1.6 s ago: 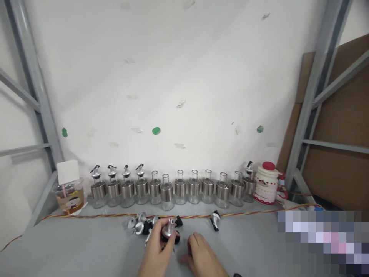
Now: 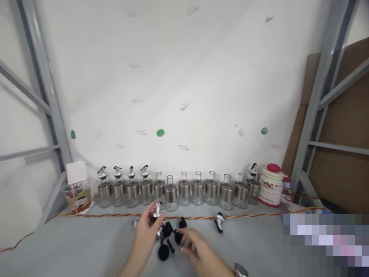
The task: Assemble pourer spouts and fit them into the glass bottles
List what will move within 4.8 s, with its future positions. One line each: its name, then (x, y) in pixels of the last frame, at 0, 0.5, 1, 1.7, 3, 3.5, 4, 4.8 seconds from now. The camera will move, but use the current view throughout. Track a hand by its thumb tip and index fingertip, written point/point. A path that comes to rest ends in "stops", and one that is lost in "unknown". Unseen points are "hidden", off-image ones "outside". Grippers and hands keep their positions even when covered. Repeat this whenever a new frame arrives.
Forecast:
silver pourer spout with black base: (157, 212) (157, 216) (174, 234) (174, 232) (187, 251) (191, 250) (188, 247) (190, 250)
black flip lever: (171, 246) (176, 255) (195, 247) (197, 232) (190, 250) (195, 248) stops
left hand: (165, 214)/(160, 204) (165, 210)/(161, 213) (185, 232)/(180, 229) (180, 230)/(177, 227) (190, 252)/(193, 251) (189, 247)/(193, 257) (186, 241)/(189, 253) (188, 243)/(191, 254)
right hand: (182, 243)/(178, 233) (183, 256)/(175, 252) (198, 242)/(196, 243) (202, 237)/(201, 240) (200, 244)/(199, 250) (202, 242)/(201, 253) (198, 254)/(191, 251) (202, 251)/(197, 253)

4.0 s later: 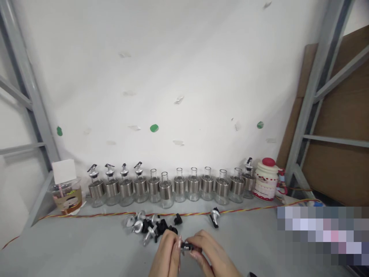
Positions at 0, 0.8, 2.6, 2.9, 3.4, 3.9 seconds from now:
silver pourer spout with black base: (183, 245) (184, 248) (184, 254) stops
black flip lever: (189, 246) (190, 246) (189, 254) (189, 253) (189, 252) (186, 252)
left hand: (180, 239)/(184, 251) (183, 242)/(185, 253) (181, 245)/(185, 256) (183, 245)/(184, 256) (184, 245)/(184, 260) (183, 238)/(178, 255)
right hand: (193, 253)/(185, 249) (196, 250)/(191, 251) (194, 256)/(193, 255) (194, 257)/(192, 256) (195, 251)/(195, 262) (195, 250)/(189, 246)

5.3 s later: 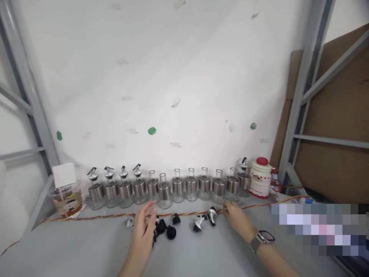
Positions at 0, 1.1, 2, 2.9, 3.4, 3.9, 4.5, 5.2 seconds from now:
black pourer stopper: (176, 219) (176, 219) (187, 224) (193, 225) (189, 227) (184, 236) (179, 236) (190, 253)
silver spout top: hidden (142, 215) (140, 215) (159, 211) (175, 227) (179, 228) (176, 229) (188, 241)
left hand: (154, 211)/(153, 204) (152, 222)/(146, 221) (153, 230)/(148, 221) (160, 216)/(156, 214) (180, 230)/(176, 222) (186, 243)/(181, 225) (182, 243)/(177, 226) (176, 265)/(190, 239)
right hand: (227, 210)/(222, 207) (225, 203)/(220, 200) (187, 227)/(186, 222) (195, 219)/(192, 223) (195, 231)/(189, 221) (193, 244)/(186, 232) (191, 252)/(186, 239) (193, 264)/(195, 259)

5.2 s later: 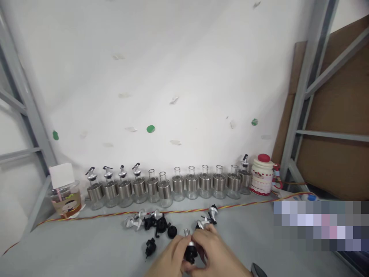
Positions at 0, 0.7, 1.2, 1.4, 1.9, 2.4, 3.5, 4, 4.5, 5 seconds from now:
black pourer stopper: (191, 253) (186, 246) (189, 249) (189, 254) (182, 239) (190, 254) (192, 236) (193, 239) (192, 241) (189, 240)
silver spout top: (189, 241) (187, 238) (189, 241) (191, 247) (188, 247) (184, 248) (186, 238) (189, 241) (188, 241) (183, 240)
left hand: (177, 265)/(191, 238) (186, 246)/(190, 237) (191, 257)/(190, 228) (189, 262)/(195, 238) (179, 233)/(183, 222) (180, 229)/(189, 248) (188, 244)/(188, 243) (178, 249)/(186, 242) (186, 239)/(185, 262) (180, 229)/(182, 234)
right hand: (194, 265)/(196, 260) (188, 260)/(193, 261) (197, 259)/(196, 258) (194, 266)/(193, 262) (188, 252)/(194, 251) (188, 242)/(185, 253) (192, 229)/(193, 231) (191, 223)/(191, 243) (188, 228)/(192, 243) (191, 239)/(190, 247)

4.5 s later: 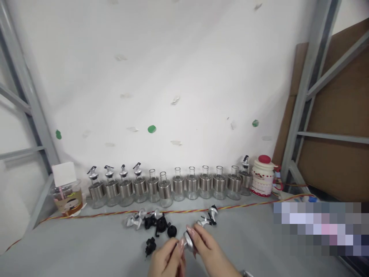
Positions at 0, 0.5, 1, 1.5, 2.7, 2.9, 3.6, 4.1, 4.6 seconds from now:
black pourer stopper: (192, 240) (189, 240) (184, 239) (137, 205) (147, 217) (155, 221) (178, 252) stops
silver spout top: (187, 241) (183, 240) (180, 234) hidden (148, 210) (156, 214) (182, 245) (182, 245) (184, 247)
left hand: (185, 238)/(184, 261) (180, 228)/(182, 234) (187, 251)/(177, 217) (144, 203)/(144, 199) (154, 208)/(150, 201) (162, 213)/(159, 203) (185, 255)/(188, 233) (186, 255)/(188, 230) (190, 260)/(192, 238)
right hand: (188, 228)/(191, 243) (191, 239)/(190, 246) (192, 254)/(183, 235) (179, 241)/(169, 238) unknown

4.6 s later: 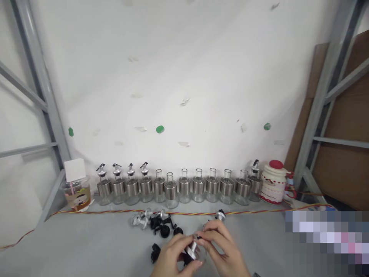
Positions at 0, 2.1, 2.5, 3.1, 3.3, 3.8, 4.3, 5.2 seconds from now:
black pourer stopper: (187, 256) hidden hidden (144, 215) (145, 215) (142, 213) (176, 243) (182, 248)
silver spout top: (192, 250) (163, 211) (156, 211) (146, 210) (147, 208) (146, 207) (181, 235) (188, 243)
small black spout cap: (199, 237) hidden hidden hidden hidden hidden (183, 223) (183, 223)
black flip lever: hidden hidden hidden hidden (170, 214) (170, 205) (203, 228) (199, 243)
left hand: (198, 265)/(200, 241) (167, 208)/(164, 206) unknown
right hand: (202, 239)/(197, 239) (169, 215)/(170, 213) (197, 211)/(192, 215) (180, 213)/(178, 215) (171, 214)/(173, 213) (171, 207)/(170, 208) (202, 227)/(200, 221) (199, 229)/(210, 245)

